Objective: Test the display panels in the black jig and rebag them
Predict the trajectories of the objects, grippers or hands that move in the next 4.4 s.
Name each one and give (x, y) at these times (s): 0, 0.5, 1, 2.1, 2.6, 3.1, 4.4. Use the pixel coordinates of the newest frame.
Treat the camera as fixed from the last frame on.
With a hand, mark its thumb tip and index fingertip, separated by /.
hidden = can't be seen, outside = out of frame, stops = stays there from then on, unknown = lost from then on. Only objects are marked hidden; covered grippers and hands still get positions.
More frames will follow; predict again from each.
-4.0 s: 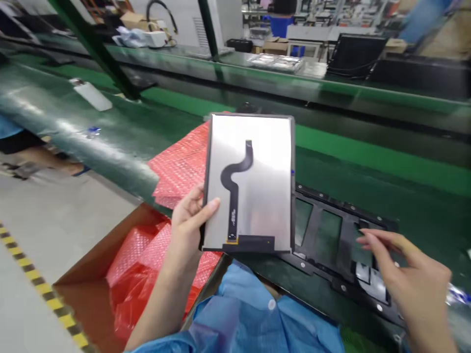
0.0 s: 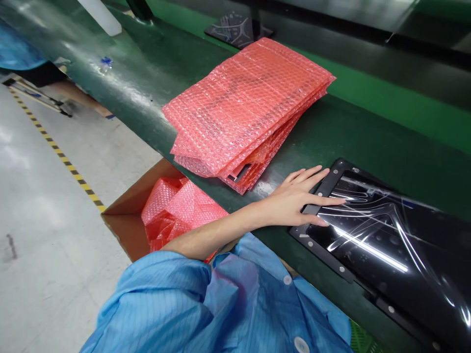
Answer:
display panel with black glass and silver back: (401, 250) (401, 254) (396, 248) (379, 237) (420, 260) (426, 253) (449, 66)
left hand: (330, 228)/(343, 204) (328, 218)/(344, 203) (376, 258)/(384, 235) (424, 227)/(424, 205) (394, 159)/(383, 163) (387, 146)/(364, 170) (361, 115)/(354, 107)

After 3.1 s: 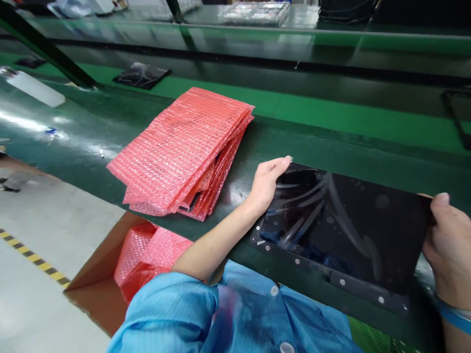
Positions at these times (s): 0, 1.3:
display panel with black glass and silver back: (344, 227) (324, 86)
left hand: (293, 154)/(286, 176) (260, 140)/(265, 131)
right hand: (438, 196)/(421, 212) (375, 115)/(381, 115)

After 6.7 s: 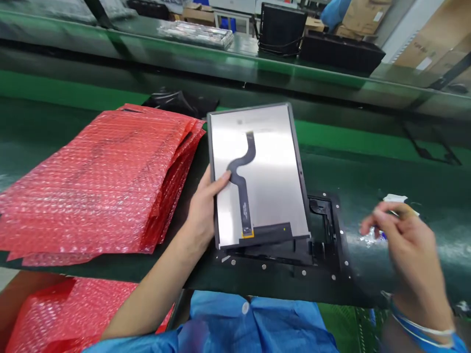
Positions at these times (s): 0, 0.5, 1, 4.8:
display panel with black glass and silver back: (258, 176) (250, 172) (247, 171) (282, 235)
left hand: (234, 174)/(232, 162) (220, 168)/(224, 170) (219, 167)/(225, 168) (242, 240)/(251, 220)
right hand: (367, 212)/(371, 214) (381, 228)/(392, 235) (374, 229)/(381, 231) unknown

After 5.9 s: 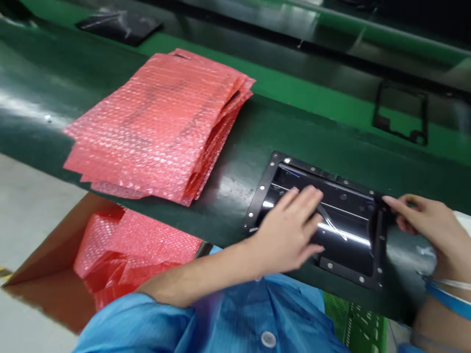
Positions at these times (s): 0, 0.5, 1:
display panel with black glass and silver back: (324, 218) (315, 213) (321, 214)
left hand: (325, 254)/(333, 225) (378, 284)/(385, 272) (350, 190)/(343, 181)
right hand: (379, 194)/(398, 220) (364, 196)/(387, 209) (378, 191)/(388, 206)

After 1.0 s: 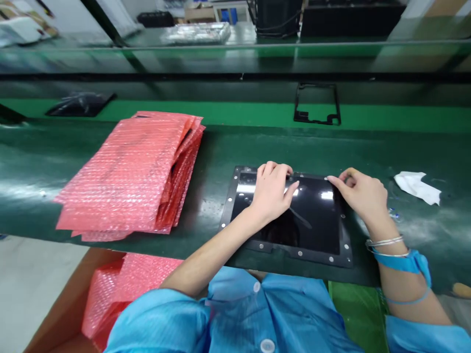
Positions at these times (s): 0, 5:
display panel with black glass and silver back: (287, 211) (112, 114)
left hand: (298, 183)/(293, 177) (125, 225)/(121, 210)
right hand: (328, 176)/(342, 186) (291, 212)/(288, 211)

